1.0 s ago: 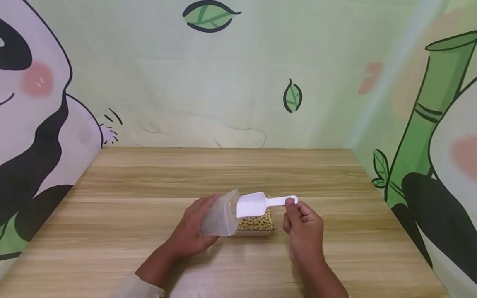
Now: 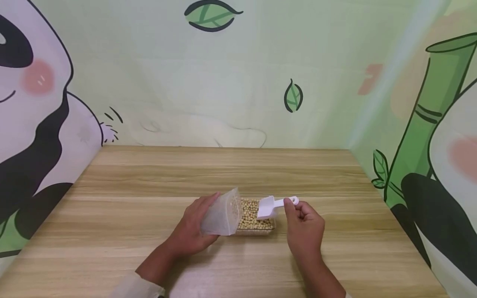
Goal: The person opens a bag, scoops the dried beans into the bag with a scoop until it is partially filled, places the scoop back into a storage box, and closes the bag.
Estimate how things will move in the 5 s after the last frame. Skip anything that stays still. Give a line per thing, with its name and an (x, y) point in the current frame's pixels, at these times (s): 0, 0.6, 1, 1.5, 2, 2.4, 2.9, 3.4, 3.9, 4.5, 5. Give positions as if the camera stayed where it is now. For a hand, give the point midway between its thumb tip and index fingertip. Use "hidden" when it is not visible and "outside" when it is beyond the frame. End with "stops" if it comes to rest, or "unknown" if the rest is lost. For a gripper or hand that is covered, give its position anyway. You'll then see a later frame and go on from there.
white plastic scoop: (271, 206) (267, 206) (266, 207) (264, 209) (266, 209) (266, 207) (270, 205) (262, 205) (255, 206) (253, 205) (268, 200)
right hand: (279, 200) (280, 201) (277, 202) (277, 205) (282, 205) (286, 203) (292, 202) (285, 199) (276, 200) (274, 200) (292, 199)

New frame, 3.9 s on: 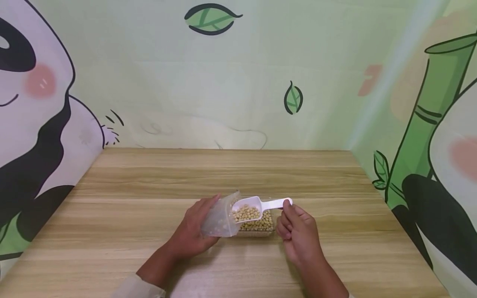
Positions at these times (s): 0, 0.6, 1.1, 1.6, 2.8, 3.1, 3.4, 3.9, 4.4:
white plastic scoop: (256, 208) (253, 207) (269, 201) (274, 206) (270, 211) stops
right hand: (276, 202) (274, 202) (292, 200) (284, 198) (278, 205) (279, 205) (279, 204) (282, 206) (284, 205)

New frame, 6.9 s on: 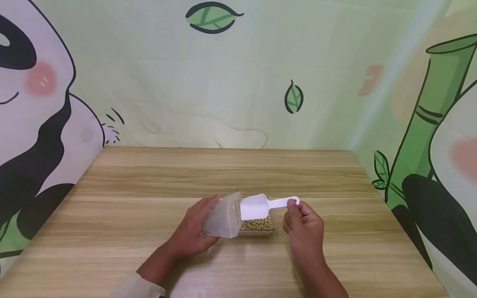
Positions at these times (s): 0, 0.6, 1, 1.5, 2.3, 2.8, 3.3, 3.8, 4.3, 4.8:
white plastic scoop: (262, 206) (273, 206) (274, 207) (272, 210) (268, 212) (265, 212) (265, 211) (269, 206) (268, 204) (259, 207)

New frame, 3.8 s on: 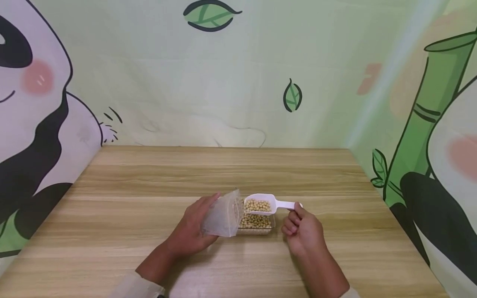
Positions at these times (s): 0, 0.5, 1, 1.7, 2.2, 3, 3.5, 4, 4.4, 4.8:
white plastic scoop: (268, 204) (267, 202) (258, 205) (251, 208) (267, 201) (271, 207) (270, 208) (268, 210) stops
right hand: (289, 202) (290, 201) (279, 198) (276, 203) (293, 197) (273, 200) (272, 204) (275, 206) (277, 204) (279, 204)

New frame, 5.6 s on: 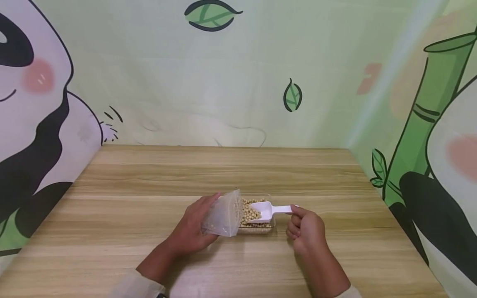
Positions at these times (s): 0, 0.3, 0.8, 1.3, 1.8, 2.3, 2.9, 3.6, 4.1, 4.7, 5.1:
white plastic scoop: (267, 211) (268, 210) (268, 205) (262, 206) (253, 204) (247, 208) (269, 198) (271, 204) (269, 209) stops
right hand: (284, 203) (285, 203) (289, 200) (284, 199) (272, 200) (264, 203) (288, 196) (269, 202) (271, 206) (275, 202) (277, 203)

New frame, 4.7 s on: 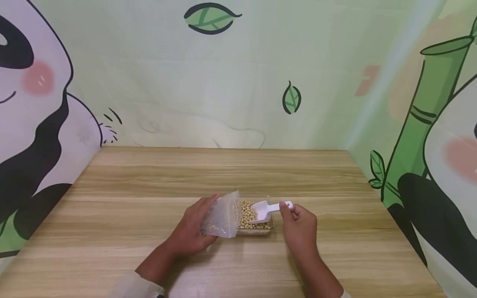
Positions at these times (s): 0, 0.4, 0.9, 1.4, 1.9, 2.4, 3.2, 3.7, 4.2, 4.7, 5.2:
white plastic scoop: (266, 210) (265, 212) (266, 212) (266, 212) (265, 209) (267, 206) (255, 207) (251, 208) (262, 204) (274, 204) (271, 208)
right hand: (274, 203) (276, 204) (278, 204) (281, 204) (283, 202) (288, 201) (276, 200) (274, 205) (286, 200) (284, 197) (269, 203)

